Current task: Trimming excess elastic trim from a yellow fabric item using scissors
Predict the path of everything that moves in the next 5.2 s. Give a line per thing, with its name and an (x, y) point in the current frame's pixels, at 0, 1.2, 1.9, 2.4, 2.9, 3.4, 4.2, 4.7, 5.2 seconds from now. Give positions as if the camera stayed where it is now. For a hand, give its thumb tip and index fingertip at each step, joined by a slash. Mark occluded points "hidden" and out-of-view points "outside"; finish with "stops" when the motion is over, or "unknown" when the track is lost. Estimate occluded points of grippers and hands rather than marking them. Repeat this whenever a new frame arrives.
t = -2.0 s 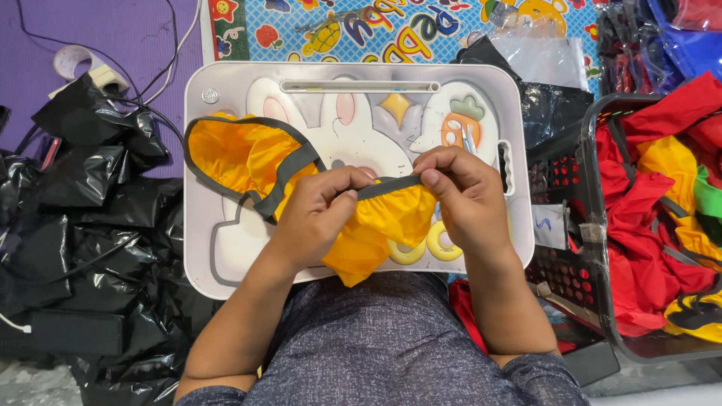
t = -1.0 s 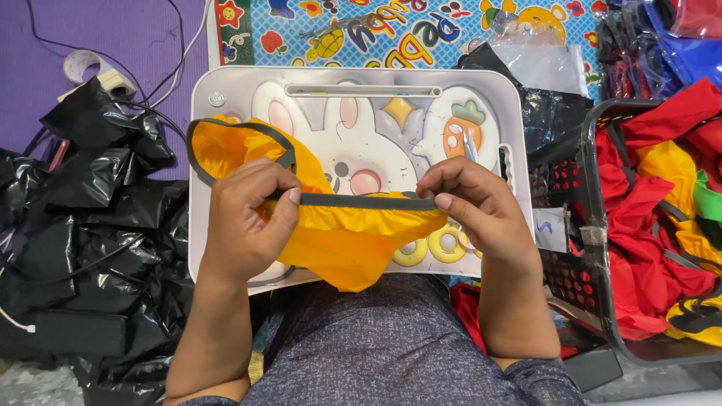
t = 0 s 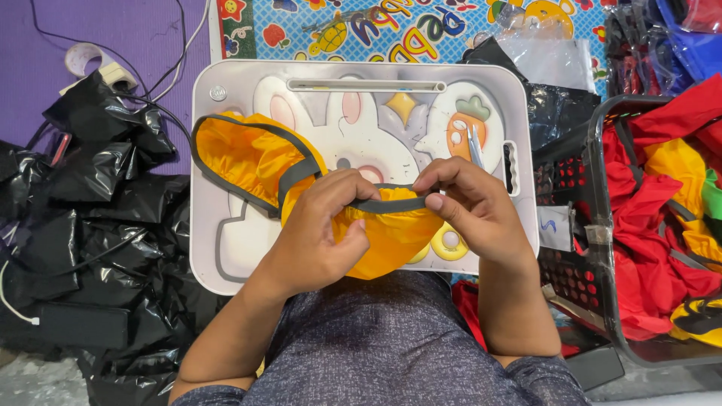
yellow fabric cover with gray elastic trim: (299, 188) (346, 206) (363, 215) (354, 196) (349, 188) (349, 188) (347, 188) (348, 187) (343, 175)
left hand: (362, 220)/(380, 205) (306, 197)/(308, 195) (289, 208)/(294, 223) (360, 213)/(369, 211) (375, 208)/(386, 213) (375, 207)/(394, 207) (376, 211)/(394, 199) (377, 205)/(394, 198) (379, 201)/(390, 196)
right hand: (430, 198)/(424, 189) (441, 208)/(448, 206) (502, 178)/(493, 205) (439, 155)/(445, 152) (390, 209)/(392, 209) (393, 208)/(397, 206) (414, 191)/(415, 198) (397, 201)/(401, 197) (411, 195)/(408, 194)

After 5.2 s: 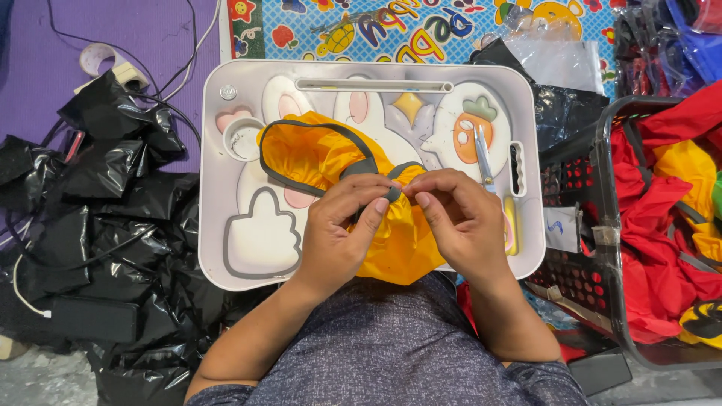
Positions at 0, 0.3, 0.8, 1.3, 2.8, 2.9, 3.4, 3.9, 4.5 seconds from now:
yellow fabric cover with gray elastic trim: (352, 171) (353, 171) (354, 172) (356, 175) (360, 211) (367, 210) (387, 190) (383, 220) (390, 228)
left hand: (387, 198)/(398, 193) (394, 207)/(404, 201) (385, 206)/(395, 202) (398, 215)/(397, 212) (258, 192)/(263, 195) (274, 192)/(276, 193) (399, 218)/(403, 214) (249, 203)/(258, 218) (282, 233)/(275, 246)
right hand: (419, 192)/(416, 191) (414, 197)/(408, 195) (413, 200)/(412, 196) (402, 213)/(403, 206) (505, 198)/(502, 200) (495, 202)/(486, 201) (446, 228)/(435, 216) (486, 215)/(485, 230) (490, 207)/(492, 222)

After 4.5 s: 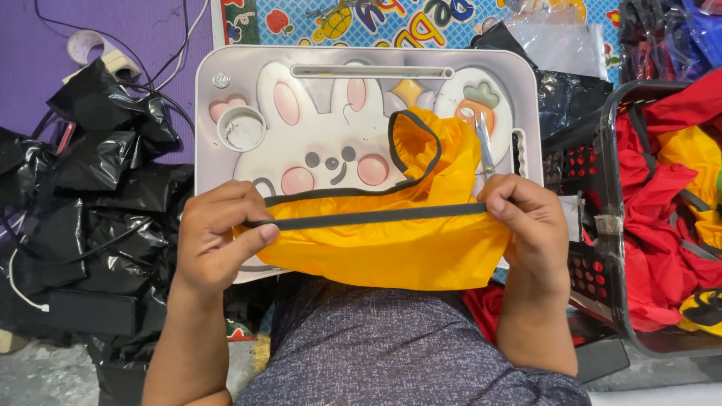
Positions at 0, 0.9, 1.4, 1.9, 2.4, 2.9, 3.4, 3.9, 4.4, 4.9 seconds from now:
yellow fabric cover with gray elastic trim: (389, 220) (392, 213) (342, 222) (355, 223) (367, 211) (366, 212) (370, 216) (365, 220) stops
left hand: (278, 226)/(271, 240) (386, 227)/(373, 229) (215, 171)/(205, 188) (268, 161)/(260, 165) (397, 212)/(402, 203) (400, 217)/(399, 198) (366, 203)/(379, 215) (384, 219)/(391, 223) (380, 199)/(392, 197) (404, 206)/(396, 171)
right hand: (492, 198)/(494, 212) (417, 233)/(420, 234) (453, 224)/(445, 204) (440, 207)/(433, 202) (448, 192)/(440, 187) (437, 193)/(430, 185) (440, 188)/(427, 187) (420, 189)/(412, 187) (448, 184)/(448, 173) (420, 197)/(427, 184)

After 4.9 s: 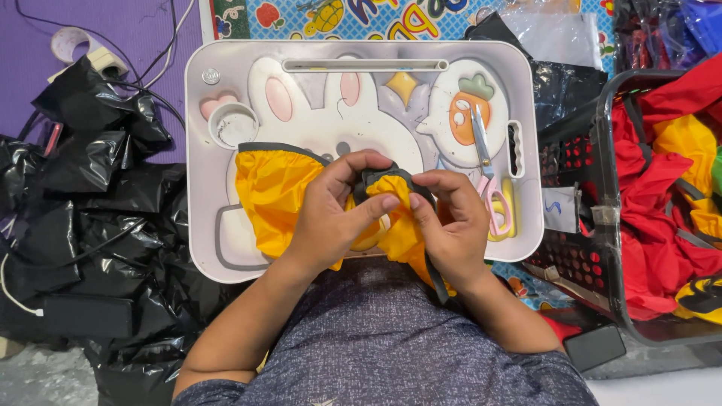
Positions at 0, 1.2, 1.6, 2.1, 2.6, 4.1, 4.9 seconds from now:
yellow fabric cover with gray elastic trim: (355, 214) (350, 211) (347, 207) (321, 190) stops
pink-handled scissors: (487, 173) (487, 173) (487, 173) (486, 176) (486, 179) (466, 215) (461, 218)
left hand: (398, 203)/(389, 168) (399, 195)/(417, 176) (411, 199)/(412, 178) (398, 170)/(396, 162) (392, 171)/(388, 162) (378, 191)/(368, 169) (384, 189)/(368, 168)
right hand: (414, 193)/(420, 180) (411, 186)/(423, 194) (411, 198)/(425, 194) (478, 216)/(498, 209) (486, 220)/(493, 211) (480, 251)/(500, 241) (482, 248)/(498, 258)

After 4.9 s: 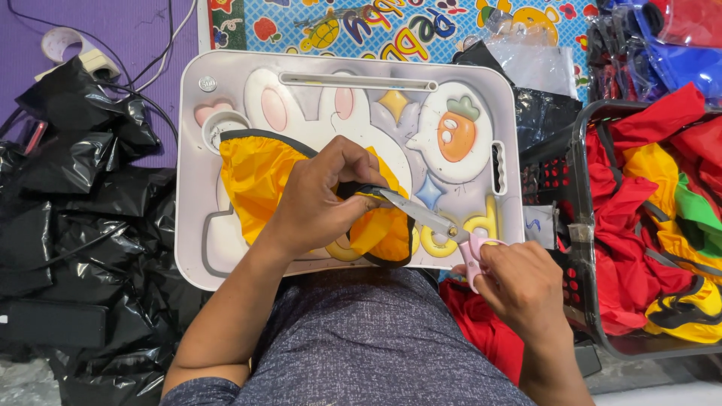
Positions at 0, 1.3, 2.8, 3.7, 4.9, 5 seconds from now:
left hand: (376, 198)/(362, 177) (372, 197)/(361, 175) (369, 196)/(347, 169) (357, 202)/(355, 176) (361, 203)/(357, 175) (355, 202)/(355, 175)
right hand: (467, 258)/(483, 268) (458, 259)/(476, 260) (454, 270)/(476, 274) (475, 271)/(486, 259) (466, 284)/(495, 266) (468, 282)/(495, 262)

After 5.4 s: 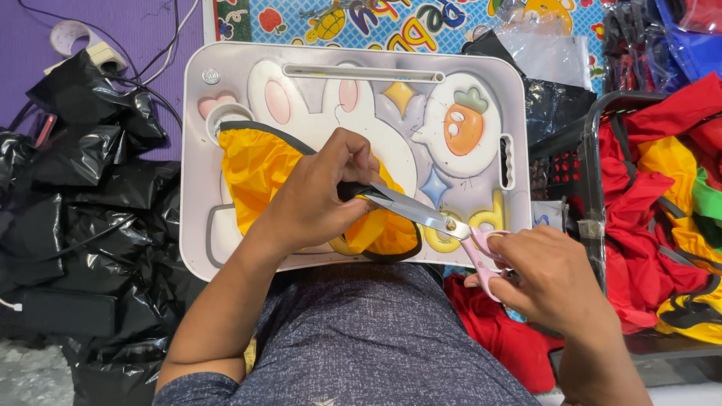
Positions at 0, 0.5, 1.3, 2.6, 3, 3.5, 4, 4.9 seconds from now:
yellow fabric cover with gray elastic trim: (312, 192) (312, 191) (311, 191) (336, 196) (334, 187) (354, 172) (353, 183) (325, 202)
pink-handled scissors: (450, 226) (450, 221) (477, 214) (477, 178) (478, 172) stops
left hand: (360, 202)/(361, 167) (362, 201)/(360, 167) (355, 202)/(360, 166) (366, 187)/(369, 173) (379, 192)/(374, 184) (343, 178)/(345, 197) (321, 201)/(323, 219) (416, 224)/(393, 206)
right hand: (471, 278)/(491, 252) (482, 263)/(491, 252) (495, 259)/(510, 256) (481, 222)/(494, 216) (450, 206)/(474, 179) (479, 200)/(477, 192) (506, 205)/(502, 206) (427, 193)/(425, 192)

